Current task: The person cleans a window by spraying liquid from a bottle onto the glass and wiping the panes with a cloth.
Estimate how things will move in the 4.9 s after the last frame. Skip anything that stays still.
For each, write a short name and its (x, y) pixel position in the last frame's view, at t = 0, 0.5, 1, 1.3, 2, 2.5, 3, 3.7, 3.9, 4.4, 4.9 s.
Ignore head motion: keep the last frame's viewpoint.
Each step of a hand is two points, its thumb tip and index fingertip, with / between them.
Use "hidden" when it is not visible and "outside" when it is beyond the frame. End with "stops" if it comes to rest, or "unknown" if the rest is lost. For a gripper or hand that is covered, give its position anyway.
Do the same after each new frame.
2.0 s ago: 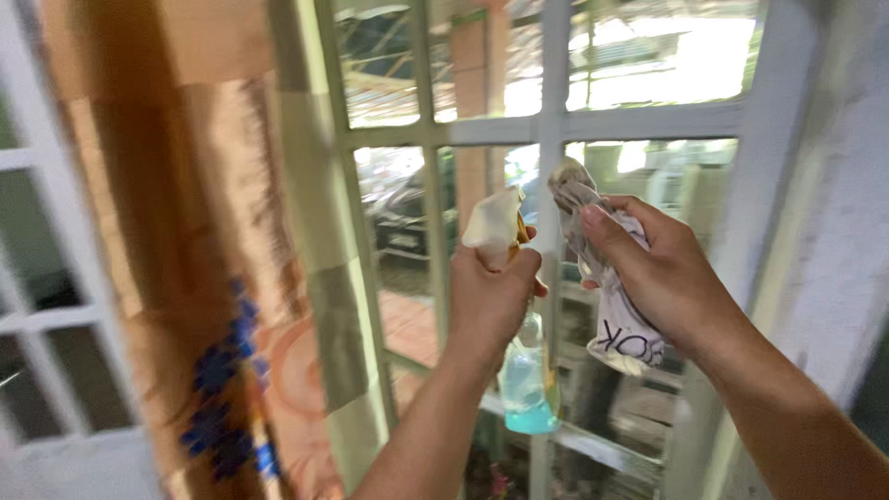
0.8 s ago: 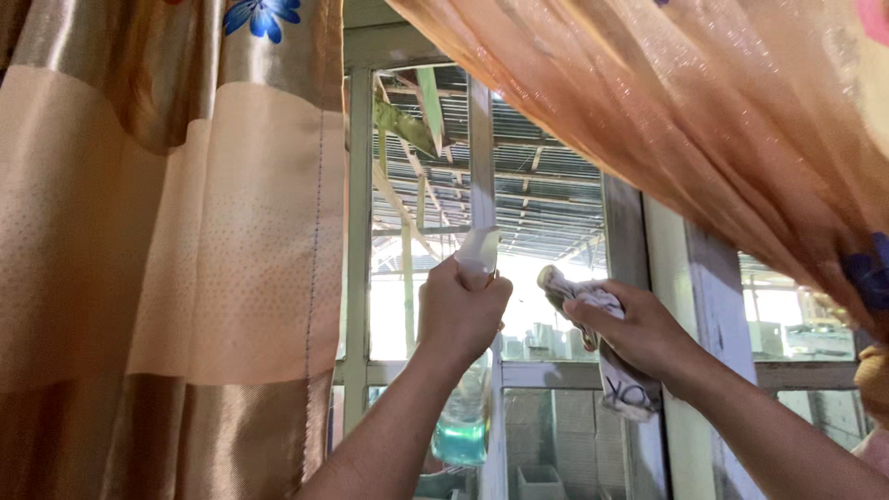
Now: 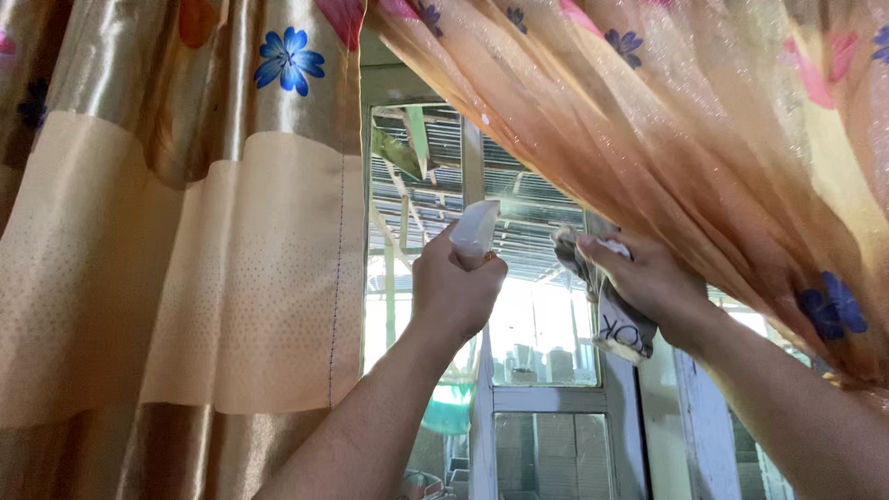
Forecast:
spray bottle with green liquid: (460, 319) (455, 352) (336, 283) (336, 265) (337, 321) (250, 287) (218, 283) (201, 292) (202, 306) (172, 364) (217, 348)
white cloth with black lettering: (611, 294) (625, 307) (557, 297) (538, 297) (509, 307) (470, 299) (467, 300) (462, 314) (473, 311) (459, 325) (381, 279)
gold satin floral curtain: (181, 271) (181, 271) (139, 194) (115, 183) (150, 195) (112, 187) (72, 167) (45, 163) (42, 160) (16, 192) (74, 185)
left hand: (499, 262)/(470, 221) (487, 299)/(480, 276) (384, 227)/(379, 185) (379, 205)/(374, 163) (370, 278)/(384, 227) (287, 242)/(274, 199) (262, 243)/(251, 203) (242, 243)/(234, 225) (237, 278)/(231, 258) (221, 320)/(220, 285) (202, 319)/(224, 276)
right hand: (582, 239)/(588, 248) (595, 256)/(608, 266) (525, 250)/(530, 259) (500, 251)/(510, 259) (474, 262)/(483, 273) (426, 258)/(434, 262) (423, 262)/(434, 262) (419, 278)/(433, 280) (433, 274)/(449, 283) (413, 290)/(430, 288) (350, 248)/(369, 223)

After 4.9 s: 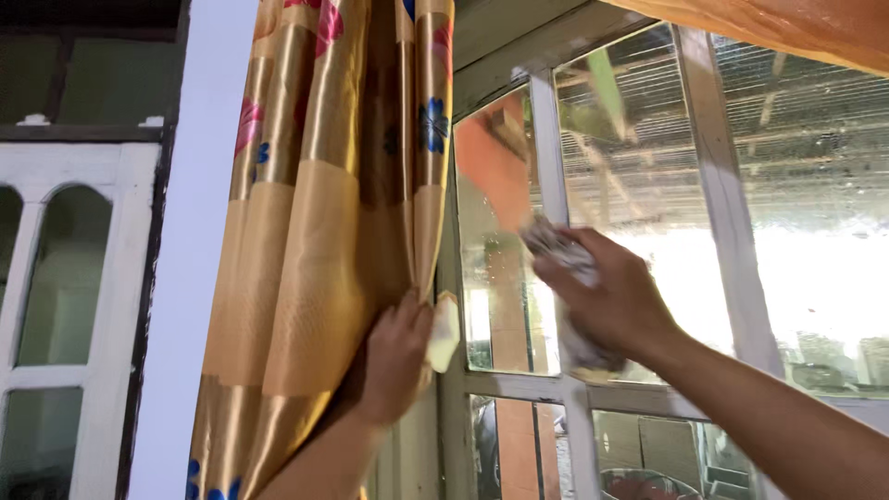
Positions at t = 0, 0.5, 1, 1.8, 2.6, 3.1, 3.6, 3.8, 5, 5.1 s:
spray bottle with green liquid: (428, 368) (471, 342) (423, 291) (425, 273) (424, 279) (417, 283) (419, 275) (421, 274) (395, 243) (394, 231)
white cloth with black lettering: (572, 294) (441, 213) (476, 218) (484, 258) (494, 221) (510, 207) (509, 244) (507, 248) (455, 293) (453, 232)
gold satin floral curtain: (326, 243) (371, 237) (351, 232) (303, 214) (298, 219) (335, 230) (366, 241) (366, 242) (276, 199) (281, 188)
left hand: (414, 342)/(427, 304) (444, 331)/(452, 281) (448, 270)/(429, 229) (422, 278)/(399, 255) (422, 277)/(405, 257) (417, 291)/(397, 259) (422, 296)/(392, 252) (422, 289)/(394, 254) (405, 241)/(373, 216) (409, 234)/(370, 215)
right hand: (536, 265)/(550, 238) (417, 230)/(450, 146) (448, 219)/(466, 186) (491, 274)/(464, 257) (522, 233)/(513, 217) (539, 244)/(513, 226) (534, 256)/(518, 244) (536, 277)/(516, 261) (497, 304)/(476, 280) (492, 247)/(474, 229)

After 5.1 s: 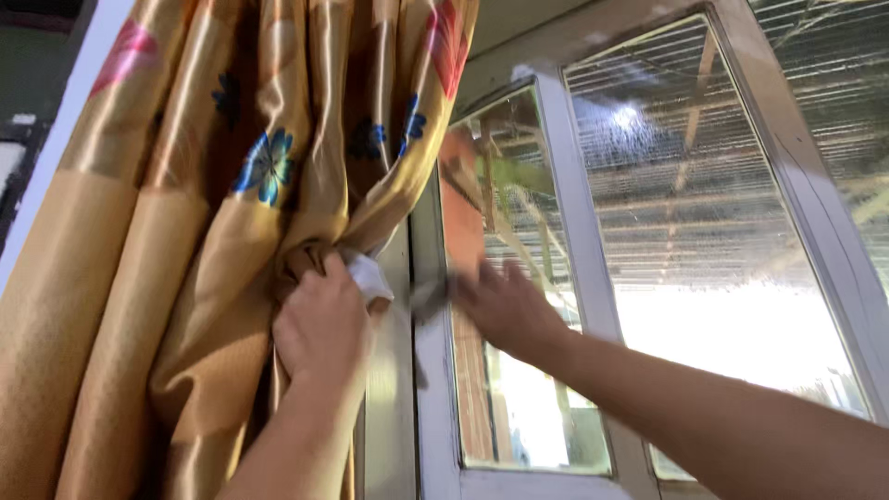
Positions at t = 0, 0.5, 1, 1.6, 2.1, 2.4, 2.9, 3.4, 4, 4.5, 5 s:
spray bottle with green liquid: (364, 299) (372, 292) (357, 300) (351, 294) (355, 317) (366, 348) (422, 420) (487, 452) (555, 461) (551, 464) (545, 465)
white cloth with black lettering: (436, 294) (453, 176) (449, 152) (467, 114) (478, 237) (454, 293) (572, 191) (603, 356) (624, 427) outside (616, 488)
gold satin floral curtain: (215, 250) (234, 243) (207, 241) (209, 230) (204, 239) (203, 241) (231, 291) (287, 316) (324, 321) (347, 333) (360, 326)
left hand: (383, 300)/(334, 280) (392, 303)/(338, 277) (374, 312)/(317, 288) (368, 308)/(312, 282) (368, 329)/(319, 298) (366, 358)/(332, 324) (395, 422)/(393, 388) (458, 463)/(451, 409) (553, 487)/(532, 428) (548, 493)/(526, 426) (544, 471)/(522, 431)
right hand: (483, 311)/(461, 290) (454, 214)/(447, 201) (443, 170)/(439, 151) (484, 144)/(473, 132) (497, 243)/(474, 231) (470, 317)/(445, 304) (607, 215)/(576, 203) (663, 354)/(605, 348) (698, 427)/(635, 421) outside outside/(639, 468)

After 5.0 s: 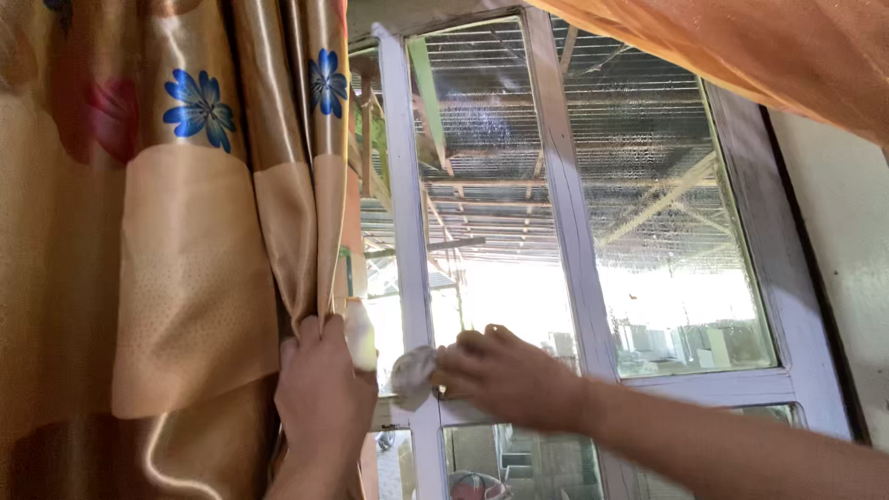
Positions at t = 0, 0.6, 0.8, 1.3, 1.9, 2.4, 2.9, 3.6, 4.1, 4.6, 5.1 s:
spray bottle with green liquid: (360, 361) (321, 360) (325, 355) (316, 313) (320, 308) (320, 307) (335, 315) (313, 323) (406, 370) (485, 404) (498, 342)
white cloth with black lettering: (420, 375) (442, 287) (413, 162) (469, 7) (444, 2) (507, 332) (437, 69) (415, 89) (467, 313) (583, 331) (557, 275)
gold satin floral curtain: (167, 236) (150, 218) (147, 216) (154, 190) (169, 171) (191, 165) (192, 182) (180, 185) (237, 193) (289, 199) (303, 61)
left hand: (358, 366)/(342, 335) (337, 303)/(299, 309) (342, 303)/(305, 312) (340, 317)/(296, 315) (345, 318)/(296, 310) (340, 324)/(294, 308) (356, 327)/(313, 314) (333, 324)/(293, 313) (424, 373)/(381, 344) (487, 409)/(450, 362) (510, 339)/(491, 288)
right hand: (478, 378)/(439, 359) (471, 317)/(446, 282) (448, 195)/(425, 166) (462, 52)/(446, 33) (479, 52)/(451, 27) (519, 327)/(485, 331) (470, 93)/(448, 85) (456, 117)/(426, 103) (511, 324)/(469, 305) (626, 373)/(599, 325) (582, 326)/(567, 278)

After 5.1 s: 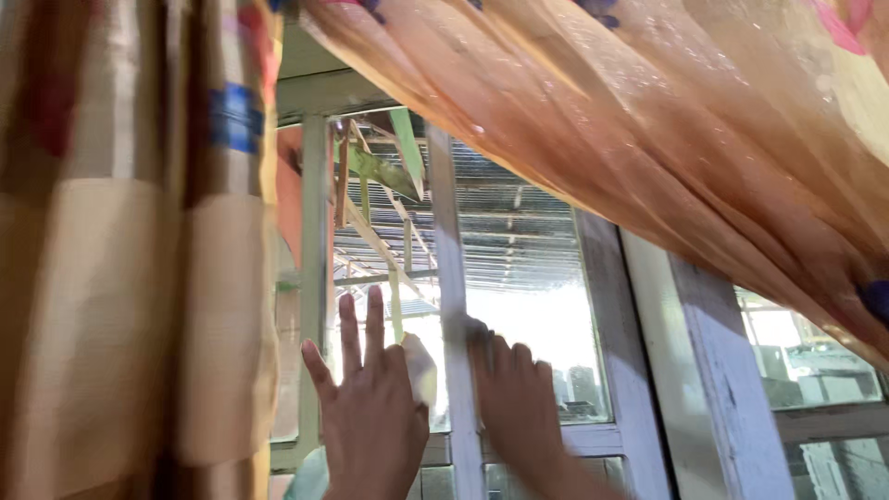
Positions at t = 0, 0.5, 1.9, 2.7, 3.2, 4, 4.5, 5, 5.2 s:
spray bottle with green liquid: (396, 410) (436, 348) (447, 390) (418, 427) (405, 436) (420, 419) (422, 425) (419, 433) (413, 431)
white cloth with black lettering: (472, 333) (444, 175) (499, 340) (467, 340) (512, 383) (505, 324) (492, 358) (505, 389) (493, 304)
left hand: (409, 407)/(395, 351) (454, 301)/(426, 292) (469, 343)/(438, 330) (456, 360)/(416, 335) (454, 362)/(411, 345) (462, 350)/(414, 332) (460, 358)/(413, 341) (459, 351)/(410, 339) (454, 352)/(411, 339)
right hand: (493, 387)/(481, 338) (457, 211)/(449, 184) (524, 368)/(493, 341) (492, 364)/(462, 338) (500, 394)/(469, 365) (540, 352)/(502, 335) (520, 394)/(482, 368) (521, 414)/(477, 388) (539, 325)/(500, 293)

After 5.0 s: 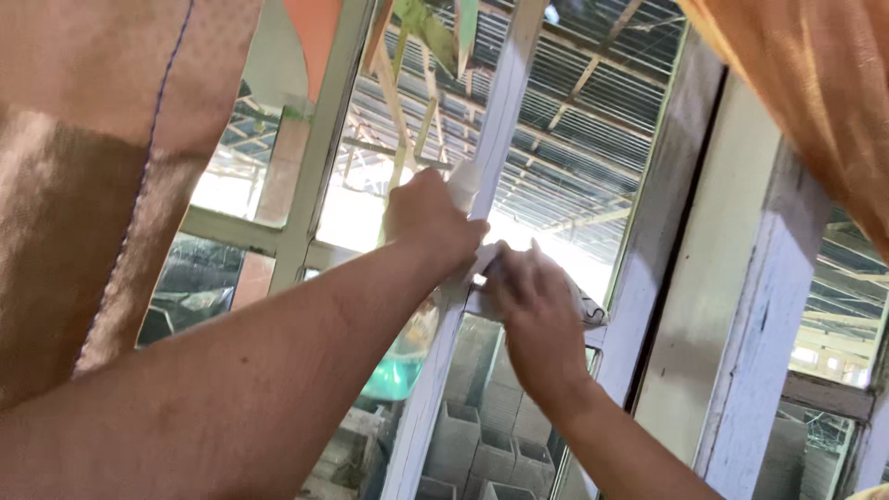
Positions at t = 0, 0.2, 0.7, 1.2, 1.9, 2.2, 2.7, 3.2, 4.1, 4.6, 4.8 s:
spray bottle with green liquid: (424, 285) (418, 281) (414, 283) (409, 294) (399, 292) (396, 280) (467, 271) (442, 421) (550, 480) (503, 459) (489, 446)
white cloth with black lettering: (517, 278) (534, 198) (550, 184) (531, 210) (539, 186) (508, 186) (454, 246) (518, 418) (648, 382) (553, 274) (512, 438)
left hand: (488, 226)/(444, 198) (483, 225)/(444, 199) (483, 234)/(447, 206) (479, 248)/(447, 217) (469, 250)/(437, 217) (457, 251)/(439, 212) (437, 253)/(466, 214) (492, 420)/(468, 360) (570, 446)/(563, 431) (553, 417)/(498, 399) (542, 397)/(468, 406)
right hand: (522, 304)/(491, 266) (571, 234)/(547, 189) (582, 226)/(560, 184) (561, 251)/(536, 205) (557, 222)/(546, 187) (525, 234)/(501, 187) (458, 278)/(450, 266) (530, 417)/(535, 392) (664, 363)/(640, 337) (543, 290)/(538, 245) (493, 472)/(485, 420)

